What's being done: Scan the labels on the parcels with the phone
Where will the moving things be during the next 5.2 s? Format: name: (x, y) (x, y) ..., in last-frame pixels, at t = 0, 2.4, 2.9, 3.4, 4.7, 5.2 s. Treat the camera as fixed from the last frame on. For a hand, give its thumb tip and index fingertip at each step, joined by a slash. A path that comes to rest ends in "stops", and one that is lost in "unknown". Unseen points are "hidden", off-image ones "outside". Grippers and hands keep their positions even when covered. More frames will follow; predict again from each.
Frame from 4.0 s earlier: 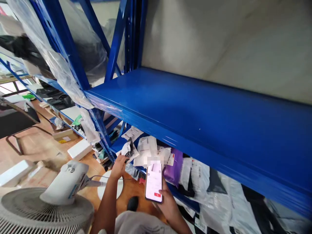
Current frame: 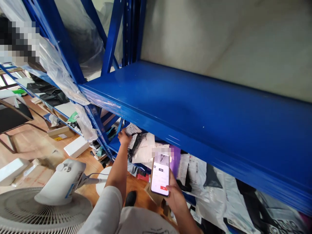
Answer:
smartphone: (160, 174) (131, 152) (143, 170) hidden outside hidden
small white parcel: (132, 129) hidden (129, 138) (129, 138) (125, 139) (125, 139)
right hand: (165, 186)/(163, 166) (133, 158)/(133, 144) (147, 182)/(144, 157) unknown

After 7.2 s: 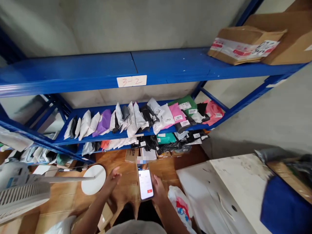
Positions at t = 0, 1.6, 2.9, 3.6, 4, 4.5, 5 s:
smartphone: (145, 182) hidden (131, 146) (130, 152) (133, 155) (136, 159) (132, 152)
flat white mailer with label: hidden (126, 136) (121, 136) (121, 136) (124, 137) (119, 142) (118, 142)
left hand: (121, 173)/(120, 168) (128, 141)/(130, 138) (121, 139)/(123, 135) (122, 139)/(123, 135) (125, 141)/(126, 136) (131, 144)/(132, 141) (129, 142)/(128, 139)

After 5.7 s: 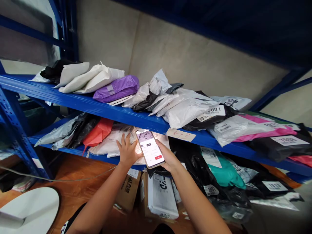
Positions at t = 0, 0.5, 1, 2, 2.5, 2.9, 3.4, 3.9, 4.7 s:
smartphone: (150, 148) (151, 148) (152, 147) (169, 205) (156, 189) (146, 177) (135, 164) (126, 150) (126, 153)
flat white mailer with label: (119, 140) (119, 140) (119, 140) (119, 140) (127, 138) (120, 141) stops
crumpled white parcel: (104, 144) (104, 144) (104, 144) (104, 144) (104, 144) (111, 140) (116, 131) (117, 127) (116, 128)
left hand: (142, 150)/(137, 141) (143, 151)/(137, 142) (143, 151)/(138, 142) (138, 149)/(139, 140) (138, 149)/(142, 143) (124, 139)/(129, 138) (112, 124)/(117, 121) (109, 122)/(114, 119) (110, 123)/(115, 120)
right hand: (153, 140)/(149, 141) (154, 140)/(150, 139) (154, 139)/(151, 139) (177, 226)/(164, 191) unknown

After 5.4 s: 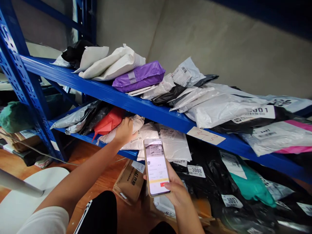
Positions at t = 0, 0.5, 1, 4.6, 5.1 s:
smartphone: (156, 167) (159, 186) (151, 183) (140, 153) (138, 158)
red parcel: (108, 122) (108, 122) (108, 122) (108, 122) (111, 116)
left hand: (133, 128)/(131, 120) (128, 141)/(134, 138) (128, 142)/(132, 141) (129, 131)/(129, 125) (112, 121)/(106, 111)
right hand: (163, 184)/(157, 155) (169, 198)/(158, 173) (157, 194)/(152, 170) (148, 168)/(142, 142) (146, 168)/(139, 147)

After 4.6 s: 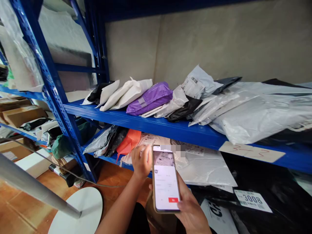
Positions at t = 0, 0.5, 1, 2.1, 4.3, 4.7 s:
smartphone: (165, 179) (164, 183) (149, 165) (122, 139) (124, 151) (143, 172)
red parcel: (129, 142) (129, 136) (132, 141) (116, 138) (119, 138) (130, 139)
glossy black mailer: (117, 140) (117, 140) (117, 140) (117, 140) (117, 140) (127, 135)
left hand: (149, 151)/(148, 144) (131, 142)/(125, 133) (138, 148)/(132, 138) (131, 148)/(127, 136) (125, 139)/(118, 132) (120, 145)/(120, 138)
right hand: (177, 200)/(165, 165) (175, 198)/(163, 168) (153, 168)/(149, 153) (121, 138)/(123, 133) (126, 166)/(127, 143) (150, 182)/(145, 161)

